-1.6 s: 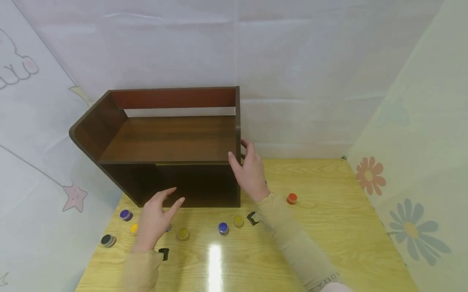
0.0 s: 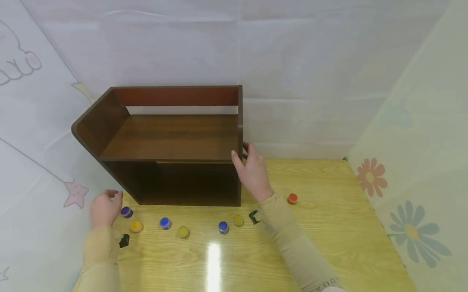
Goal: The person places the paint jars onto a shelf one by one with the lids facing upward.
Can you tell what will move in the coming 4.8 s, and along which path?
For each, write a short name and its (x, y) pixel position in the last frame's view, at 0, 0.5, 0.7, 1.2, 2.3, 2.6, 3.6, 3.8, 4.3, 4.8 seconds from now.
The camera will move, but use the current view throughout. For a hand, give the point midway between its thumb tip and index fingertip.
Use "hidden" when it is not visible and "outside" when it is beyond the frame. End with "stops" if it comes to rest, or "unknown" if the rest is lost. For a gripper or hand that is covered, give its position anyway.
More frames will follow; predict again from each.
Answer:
purple paint jar: (127, 212) (127, 212) (127, 212) (128, 211) (130, 202) (132, 200) (147, 188) (149, 188) (154, 184) (157, 184)
left hand: (121, 194) (128, 199) (130, 201) (135, 211) (138, 204) (139, 198) (157, 190) (159, 190) (162, 184) (166, 186)

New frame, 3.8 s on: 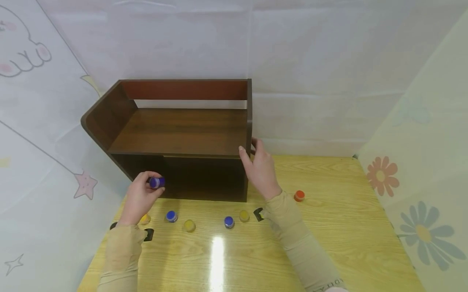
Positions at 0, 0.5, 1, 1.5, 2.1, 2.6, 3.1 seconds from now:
purple paint jar: (157, 182) (162, 179) (165, 179) (162, 180) (160, 175) (151, 171) (132, 161)
left hand: (166, 185) (169, 179) (173, 181) (173, 179) (166, 177) (159, 171) (139, 159)

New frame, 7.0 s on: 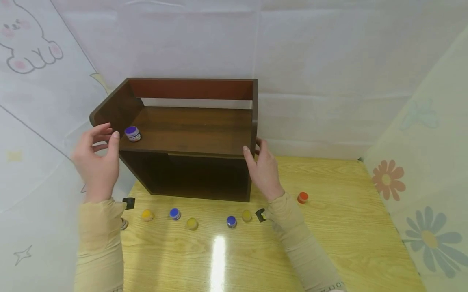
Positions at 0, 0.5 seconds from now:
left hand: (114, 128) (96, 143)

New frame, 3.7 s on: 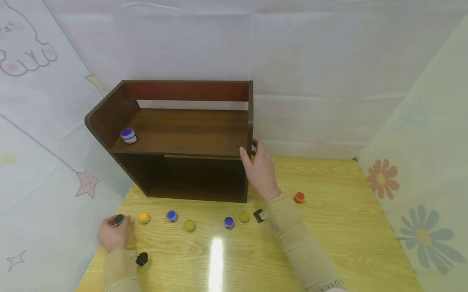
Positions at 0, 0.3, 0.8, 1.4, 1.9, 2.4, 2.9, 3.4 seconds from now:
black paint jar: (118, 220) (117, 213) (121, 202) (132, 195) (131, 185) (127, 173) (133, 158) (135, 149)
left hand: (124, 218) (122, 211) (125, 200) (138, 194) (138, 184) (133, 170) (139, 157) (141, 147)

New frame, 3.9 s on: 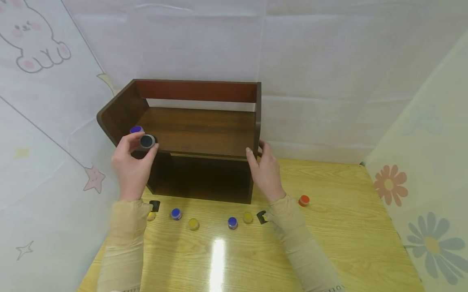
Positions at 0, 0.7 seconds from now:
black paint jar: (148, 142) (156, 133)
left hand: (154, 138) (162, 131)

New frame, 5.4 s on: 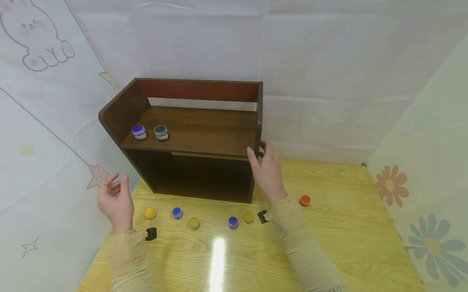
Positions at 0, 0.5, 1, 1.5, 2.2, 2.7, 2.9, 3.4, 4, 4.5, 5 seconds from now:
bright yellow paint jar: (150, 213) (150, 213) (150, 213) (150, 213) (150, 212) (150, 211) (149, 210) (149, 202) (153, 193) (159, 187) (164, 182)
left hand: (124, 175) (133, 186) (143, 196) (153, 204) (156, 213) (156, 213) (156, 212) (155, 203) (163, 189) (169, 186) (171, 180)

